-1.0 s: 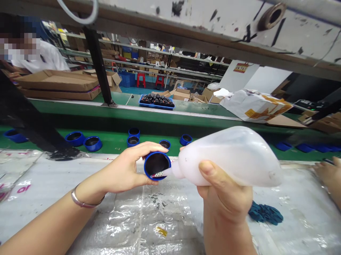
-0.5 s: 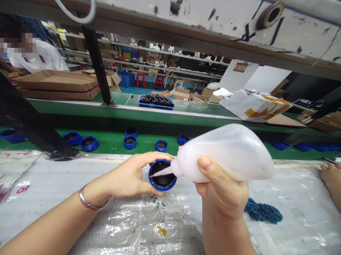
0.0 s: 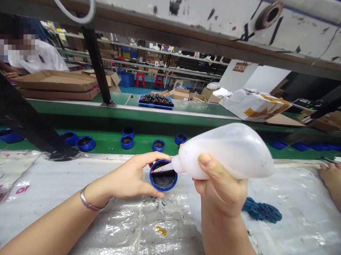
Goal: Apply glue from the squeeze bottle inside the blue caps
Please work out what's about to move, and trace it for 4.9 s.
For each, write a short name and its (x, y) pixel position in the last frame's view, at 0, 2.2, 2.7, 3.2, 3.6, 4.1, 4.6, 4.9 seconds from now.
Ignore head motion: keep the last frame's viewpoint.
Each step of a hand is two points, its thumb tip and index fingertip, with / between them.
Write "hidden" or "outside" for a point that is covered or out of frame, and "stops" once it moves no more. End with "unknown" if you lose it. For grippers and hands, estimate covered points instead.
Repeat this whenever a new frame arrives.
translucent white squeeze bottle: (224, 152) (174, 164) (179, 161) (193, 180) (187, 183) (184, 183) (186, 180) (188, 181)
blue cap with black interior: (163, 176) hidden (78, 137) stops
blue cap with black interior: (128, 132) hidden (134, 169) (138, 185) (134, 187) stops
left hand: (166, 200)/(172, 163) (121, 128)/(117, 125) (136, 176)/(140, 164) (147, 196)/(149, 178) (145, 200)/(148, 184) (144, 200)/(146, 187) (144, 200)/(148, 183) (145, 201)/(147, 182)
right hand: (198, 152)/(202, 150) (176, 159)/(169, 161) (178, 153)/(170, 156) (178, 177)/(183, 165) (172, 180)/(178, 167) (168, 180)/(174, 175) (170, 178)/(178, 179) (172, 179)/(179, 182)

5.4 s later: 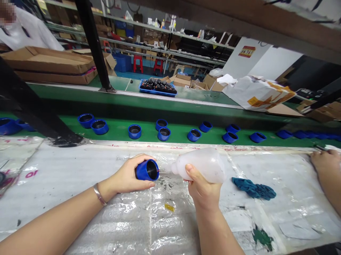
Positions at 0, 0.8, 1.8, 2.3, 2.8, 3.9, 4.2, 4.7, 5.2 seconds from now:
translucent white squeeze bottle: (200, 165) (201, 166) (196, 166) (195, 166) (200, 164) (212, 161) (212, 161) (206, 166) (207, 168)
blue cap with black interior: (148, 170) (150, 170) (155, 175) (158, 181) (159, 181) (151, 172) stops
left hand: (154, 183)/(156, 163) (156, 187)/(158, 161) (157, 194)/(162, 164) (160, 202)/(167, 170) (162, 204)/(166, 171) (158, 193)/(154, 163) (157, 185)/(153, 160) (157, 182)/(156, 162) (157, 183)/(157, 163)
right hand: (186, 163)/(191, 170) (187, 165)/(191, 176) (182, 167)/(187, 173) (184, 166)/(186, 172) (188, 162)/(188, 167) (203, 155)/(204, 157) (203, 157)/(202, 158) (192, 164)/(197, 172) (190, 164)/(198, 173)

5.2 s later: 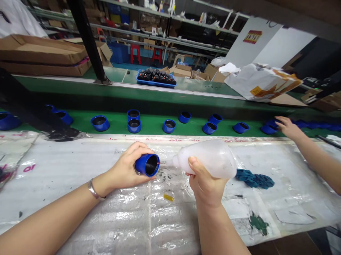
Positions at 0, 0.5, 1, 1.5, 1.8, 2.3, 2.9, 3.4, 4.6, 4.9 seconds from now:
translucent white squeeze bottle: (206, 159) (210, 161) (214, 159) (204, 159) (215, 157) (212, 153) (190, 151) (189, 150) (247, 162) (265, 166)
blue cap with black interior: (148, 165) (149, 167) (148, 161) (150, 161) (150, 160) (147, 154) (146, 163) (148, 165) (146, 157) (146, 156)
left hand: (156, 175)/(155, 155) (158, 183)/(156, 159) (156, 175)/(152, 153) (156, 170)/(155, 152) (156, 170)/(153, 149) (154, 164)/(149, 147) (152, 171)/(154, 154) (154, 174)/(155, 155) (144, 172)/(147, 145) (188, 168)/(186, 156)
right hand: (189, 156)/(196, 164) (192, 156)/(199, 160) (199, 156)/(200, 165) (189, 158)/(191, 169) (201, 154)/(204, 155) (208, 147)/(202, 146) (190, 142)/(180, 147) (191, 140)/(183, 145) unknown

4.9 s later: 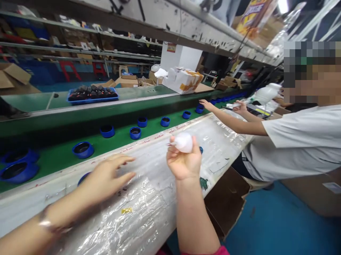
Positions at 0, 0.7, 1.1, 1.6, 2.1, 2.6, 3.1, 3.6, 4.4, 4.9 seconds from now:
translucent white squeeze bottle: (183, 142) (200, 163) (128, 159) (126, 167) (127, 167) (132, 163) (136, 160) (139, 160) (147, 155) (143, 152)
teal cloth: (201, 150) (160, 190) (60, 235) (86, 201) (94, 200) (95, 202) (44, 223) outside outside outside
blue cap with black interior: (20, 157) (20, 157) (20, 157) (20, 157) (20, 157) (20, 157) (20, 157) (20, 157) (20, 157) (33, 170)
left hand: (135, 171)/(134, 161) (149, 205)/(152, 205) (60, 215)/(58, 220) (79, 194)/(90, 182) (90, 195)/(102, 187) (93, 194)/(89, 203) (51, 201)/(38, 214) (11, 210)/(3, 186) (49, 137)/(41, 133) unknown
right hand: (189, 137)/(177, 136) (205, 155)/(195, 154) (128, 150)/(121, 154) (125, 159)/(117, 162) (125, 158)/(118, 163) (131, 155)/(125, 158) (137, 152)/(129, 156) (141, 150)/(133, 154) (144, 152)/(139, 152) unknown

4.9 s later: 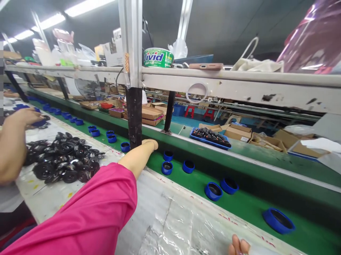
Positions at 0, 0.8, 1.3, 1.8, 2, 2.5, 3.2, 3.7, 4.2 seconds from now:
translucent white squeeze bottle: outside outside (286, 222) (264, 219) (263, 218) (266, 218) (267, 218) (266, 219) (253, 216)
blue cap with black interior: (174, 181) (185, 208) (194, 198) (194, 197) (193, 197) (191, 193) (192, 191) (192, 190) (196, 199)

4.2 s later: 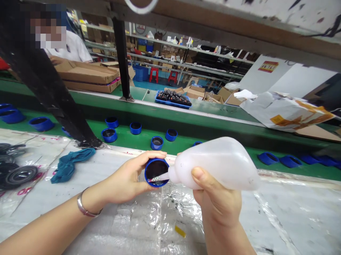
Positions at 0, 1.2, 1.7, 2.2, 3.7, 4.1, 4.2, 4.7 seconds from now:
translucent white squeeze bottle: (215, 164) hidden (229, 169) (234, 180) hidden (251, 161) (250, 161) (248, 162)
blue cap with black interior: (157, 172) (159, 179) (156, 175) (152, 169) (108, 134) stops
blue cap with black interior: (135, 127) (135, 127) (135, 127) (135, 127) (159, 143) (163, 164) stops
left hand: (162, 185)/(166, 158) (165, 200)/(159, 170) (163, 194)/(155, 166) (158, 181)/(152, 159) (163, 153)/(161, 139) (176, 184)/(172, 165) (175, 184)/(172, 162) (170, 181)/(169, 162)

